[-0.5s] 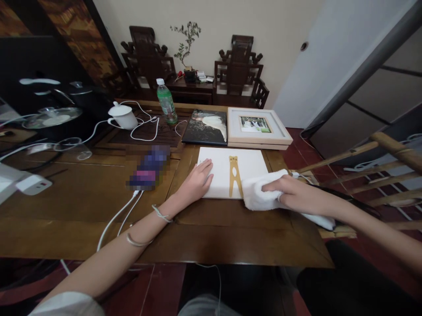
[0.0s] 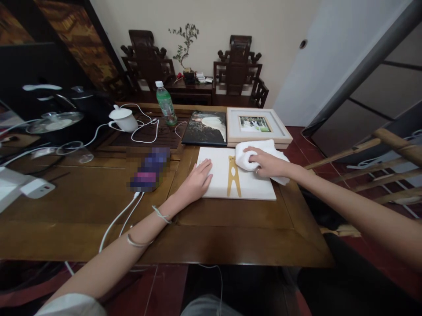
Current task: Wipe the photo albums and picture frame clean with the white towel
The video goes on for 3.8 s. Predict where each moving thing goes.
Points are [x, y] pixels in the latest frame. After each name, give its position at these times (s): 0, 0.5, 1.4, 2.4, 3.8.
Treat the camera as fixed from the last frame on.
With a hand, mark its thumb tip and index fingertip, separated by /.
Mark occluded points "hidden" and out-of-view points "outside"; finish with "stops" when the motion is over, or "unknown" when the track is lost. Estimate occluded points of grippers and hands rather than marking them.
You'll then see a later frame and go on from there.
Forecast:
white towel: [260, 159] [274, 193] [307, 154] [261, 165] [269, 182]
right hand: [262, 169]/[249, 169] [273, 216]/[264, 215] [313, 132]/[314, 141] [268, 186]/[249, 182] [271, 199]/[256, 192]

